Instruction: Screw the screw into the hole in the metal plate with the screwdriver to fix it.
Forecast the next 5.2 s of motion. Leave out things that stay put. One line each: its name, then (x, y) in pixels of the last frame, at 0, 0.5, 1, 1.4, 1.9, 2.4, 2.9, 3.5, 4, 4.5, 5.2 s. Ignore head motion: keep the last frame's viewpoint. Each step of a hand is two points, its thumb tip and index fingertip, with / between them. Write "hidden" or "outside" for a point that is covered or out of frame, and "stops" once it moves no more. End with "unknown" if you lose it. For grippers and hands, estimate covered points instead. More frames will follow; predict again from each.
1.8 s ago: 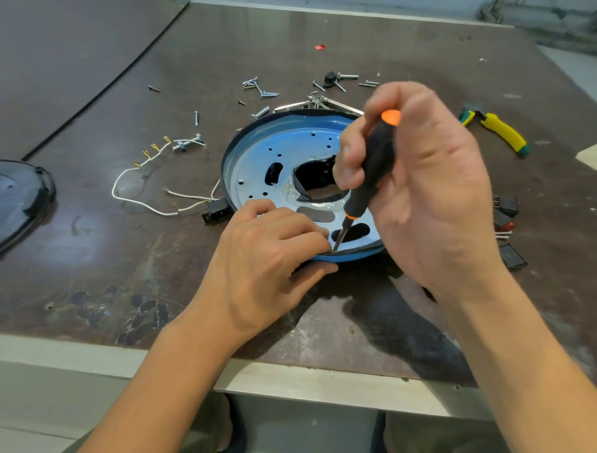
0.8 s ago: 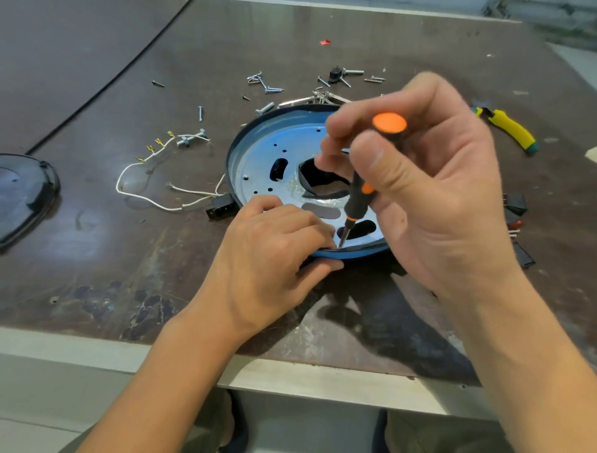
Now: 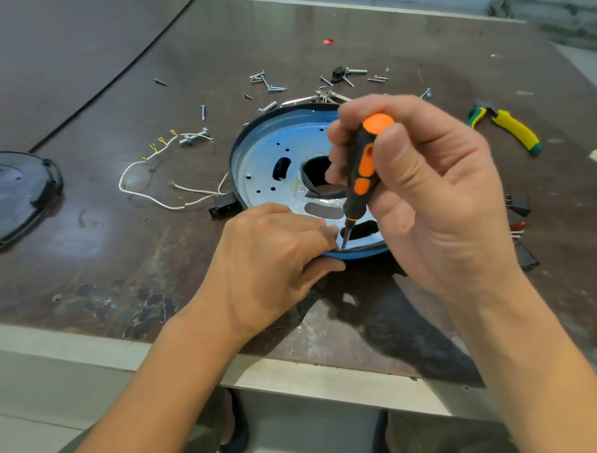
round blue and black cooker base with metal plate: (313, 180) (313, 180) (313, 180) (313, 180) (313, 180) (313, 180) (313, 180) (313, 180) (313, 180) (313, 180) (338, 180)
black and orange screwdriver: (361, 176) (392, 164) (379, 162) (376, 169) (363, 174) (375, 168) (386, 170) (371, 169) (365, 169) (385, 171) (514, 202)
left hand: (340, 256)/(322, 245) (340, 255)/(324, 249) (340, 256)/(322, 250) (340, 256)/(322, 249) (339, 256)/(327, 241) (339, 259)/(326, 248) (339, 258)/(323, 248) (340, 257)/(325, 243) (340, 255)/(324, 248) (338, 258)/(329, 245) (386, 254)/(360, 215)
right hand: (380, 125)/(343, 116) (429, 102)/(379, 112) (412, 102)/(362, 100) (384, 104)/(370, 115) (335, 142)/(361, 128) (351, 131)/(376, 118) (362, 124)/(394, 122) (396, 107)/(361, 107) (384, 104)/(352, 110) (375, 127)/(387, 127) (492, 215)/(482, 215)

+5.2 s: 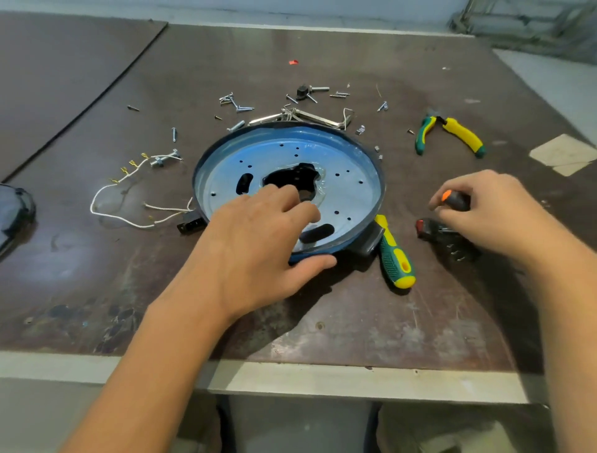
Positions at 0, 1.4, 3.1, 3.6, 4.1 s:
round blue and black cooker base with metal plate: (289, 191) (296, 193) (255, 166) (205, 187) (198, 177)
black and orange screwdriver: (456, 201) (468, 217) (394, 169) (381, 178) (387, 169)
long silver screw: hidden (445, 230) (352, 120) (316, 163) (329, 135)
left hand: (336, 255)/(315, 221) (407, 239)/(350, 222) (241, 144)/(245, 84) (117, 92)/(157, 87) (102, 123)/(162, 96)
right hand: (439, 214)/(431, 214) (449, 234)/(457, 229) (352, 134)/(349, 135) (319, 166)/(316, 163) (330, 139)/(327, 145)

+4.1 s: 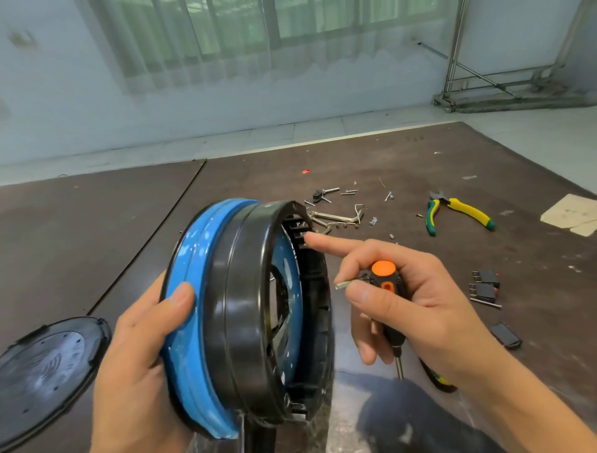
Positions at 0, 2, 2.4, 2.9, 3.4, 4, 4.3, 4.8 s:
round blue and black cooker base with metal plate: (248, 316) (260, 305) (269, 284) (296, 323) stops
black and orange screwdriver: (390, 306) (392, 315) (432, 302) (457, 321) (402, 310) (397, 308) (396, 308) (400, 311)
long silver screw: (342, 285) (347, 281) (378, 263) (406, 328) (379, 321) (360, 339) (363, 338) hidden
left hand: (191, 304)/(223, 268) (224, 297)/(224, 238) (323, 329)/(328, 265) (355, 398)/(375, 355) (408, 402)/(374, 352) (395, 379)/(378, 339) (395, 379)/(381, 334) (395, 386)/(380, 335)
right hand: (344, 286)/(342, 293) (349, 280)/(343, 284) (384, 270)/(384, 274) (405, 330)/(405, 331) (387, 318)/(371, 311) (354, 336)/(367, 330) (354, 332)/(371, 331) (357, 324)/(370, 332)

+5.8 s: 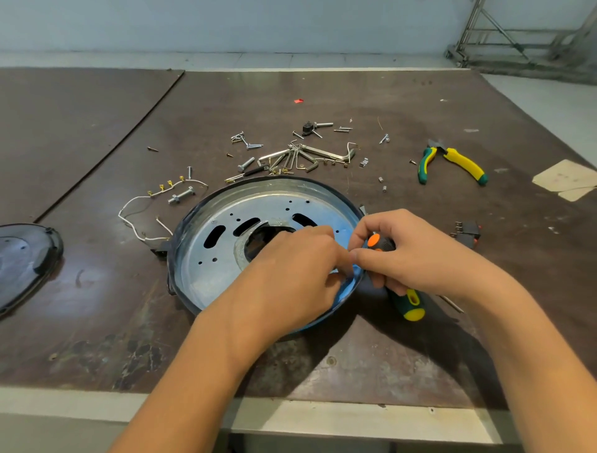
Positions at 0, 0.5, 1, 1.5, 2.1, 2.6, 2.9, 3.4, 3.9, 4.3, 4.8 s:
black and orange screwdriver: (383, 247) (426, 234) (400, 200) (374, 209) (356, 210) (355, 214) (360, 209) (363, 208) (354, 218) (357, 218) (361, 215)
left hand: (347, 270)/(359, 271) (340, 272)/(344, 266) (338, 279)/(346, 271) (338, 276)/(352, 267) (337, 275)/(350, 267) (336, 276)/(351, 265) (337, 276)/(352, 268) (337, 278)/(352, 270) (337, 278)/(350, 266) stops
right hand: (353, 254)/(353, 256) (403, 161)/(390, 198) (421, 151)/(403, 163) (387, 159)/(360, 181) (375, 161)/(340, 162) (361, 163)/(345, 163) (380, 156)/(346, 152) (379, 158)/(347, 161) (339, 181)/(339, 174) (339, 179)/(347, 170) (343, 173)/(363, 168)

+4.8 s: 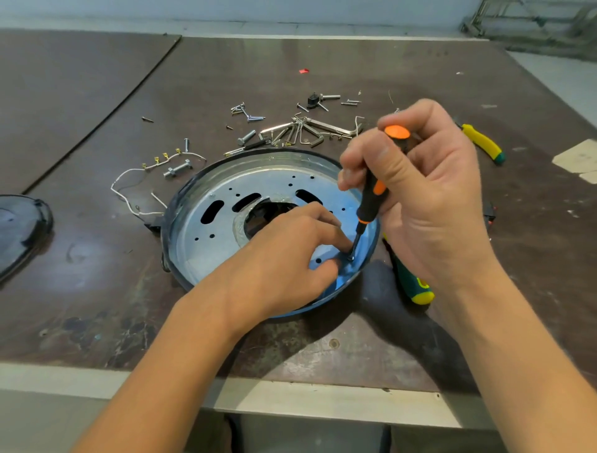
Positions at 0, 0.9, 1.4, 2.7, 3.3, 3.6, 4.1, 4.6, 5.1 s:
right hand: (357, 138)/(380, 133) (364, 139)/(376, 136) (402, 117)/(369, 123) (393, 118)/(349, 131) (350, 148)/(362, 140) (394, 124)/(351, 137) (385, 120)/(377, 136) (392, 122)/(384, 134) (360, 145)/(371, 138)

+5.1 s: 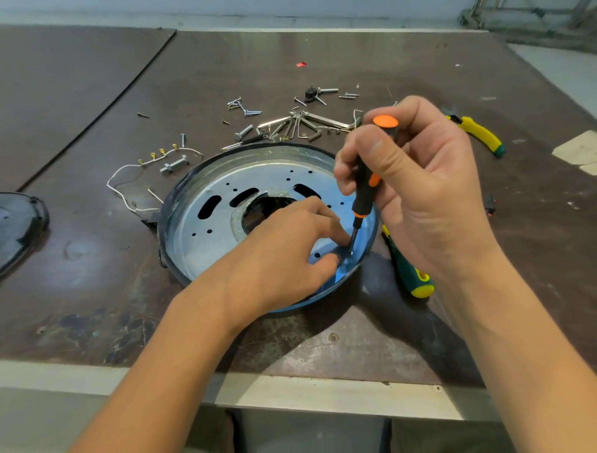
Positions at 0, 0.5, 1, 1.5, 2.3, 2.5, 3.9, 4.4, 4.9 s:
round blue and black cooker base with metal plate: (267, 226) (267, 226) (267, 226) (267, 226) (267, 226) (267, 226) (275, 202) (278, 127) (265, 127)
black and orange screwdriver: (368, 177) (364, 175) (378, 175) (357, 182) (418, 167) (466, 157) (417, 141) (464, 184) (371, 203)
small silver nut: hidden hidden hidden hidden hidden (395, 142) hidden hidden (310, 163)
left hand: (341, 253)/(355, 243) (341, 253)/(353, 244) (342, 251)/(356, 243) (339, 255)/(351, 244) (341, 249)/(354, 239) (342, 238)/(349, 234) (261, 281)/(282, 237) (268, 184)/(226, 208) (213, 139)/(233, 139)
right hand: (358, 135)/(369, 128) (377, 115)/(358, 119) (361, 128)/(382, 128) (349, 138)/(343, 132) (416, 110)/(441, 113) (467, 101)/(481, 96) (399, 152)/(393, 153) (414, 155)/(410, 151) (314, 166)/(312, 157)

